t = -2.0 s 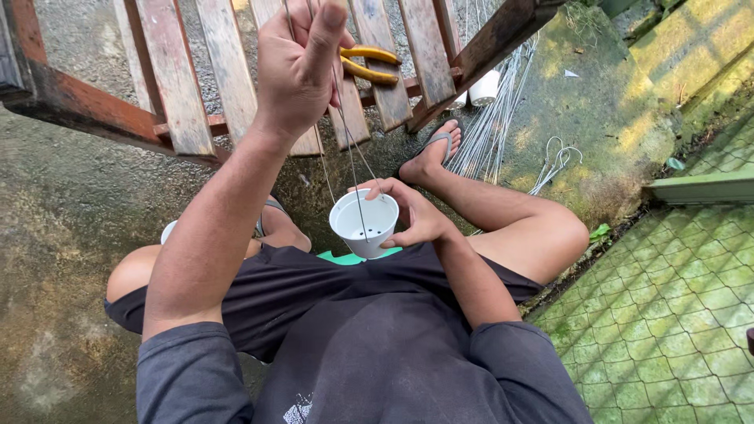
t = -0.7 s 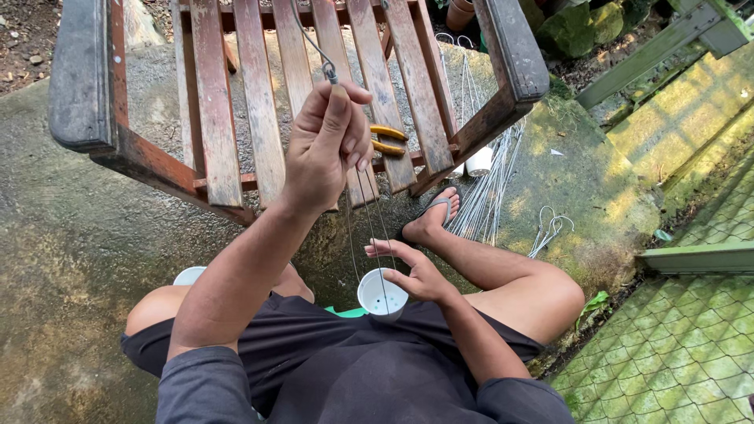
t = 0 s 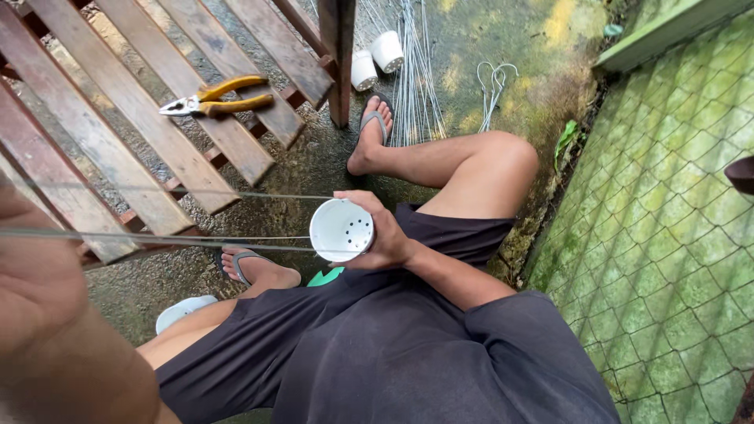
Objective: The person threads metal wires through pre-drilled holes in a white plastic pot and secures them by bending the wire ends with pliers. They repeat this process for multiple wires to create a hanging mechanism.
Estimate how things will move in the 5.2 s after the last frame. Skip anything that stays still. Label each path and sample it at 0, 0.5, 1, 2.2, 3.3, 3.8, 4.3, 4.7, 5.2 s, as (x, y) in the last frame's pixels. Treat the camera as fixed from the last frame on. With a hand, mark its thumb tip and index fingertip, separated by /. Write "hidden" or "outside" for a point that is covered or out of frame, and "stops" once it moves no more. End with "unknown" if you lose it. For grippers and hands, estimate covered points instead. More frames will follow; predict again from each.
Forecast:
white plastic pot with wire hanger: (342, 231) (483, 123) (419, 68) hidden hidden hidden (382, 51) stops
left hand: (94, 220)/(44, 130) (360, 219)/(341, 151) (325, 224)/(326, 192) (279, 300)/(266, 278) outside/(181, 420) outside (253, 261)/(255, 253) (274, 236)/(278, 226) (291, 243)/(295, 233)
right hand: (338, 268)/(348, 195) (477, 143)/(494, 75) (391, 70)/(435, 33) unknown

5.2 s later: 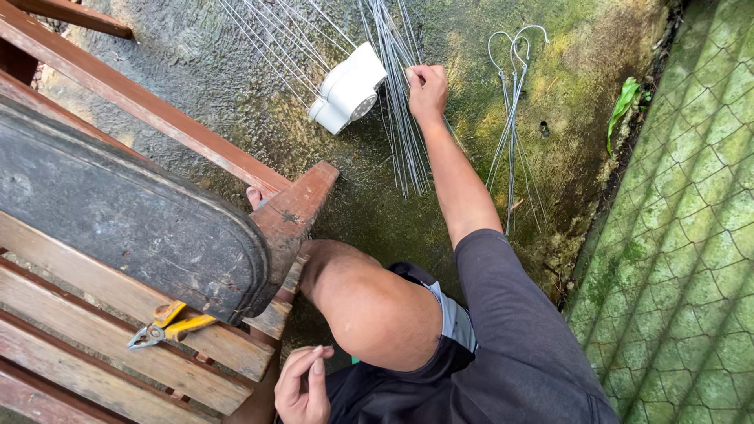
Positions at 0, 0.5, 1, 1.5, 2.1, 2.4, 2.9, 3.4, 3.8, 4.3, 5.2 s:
three-strand metal wire hanger: hidden (423, 82) (423, 74) (423, 53) (406, 36) (402, 25) (418, 3) (500, 90) outside outside outside
left hand: (318, 357)/(319, 348) (318, 357)/(318, 347) (301, 359)/(301, 348) (310, 356)/(309, 345) (320, 351)/(319, 340) (320, 351)/(318, 340) (323, 353)/(322, 341) outside outside outside outside
right hand: (401, 53)/(406, 53) (407, 67)/(411, 69) (419, 57)/(429, 60) (421, 36)/(429, 38) (401, 28)/(402, 37) (394, 14)/(395, 11) outside (496, 148)/(475, 127) (332, 315)/(316, 315) outside outside

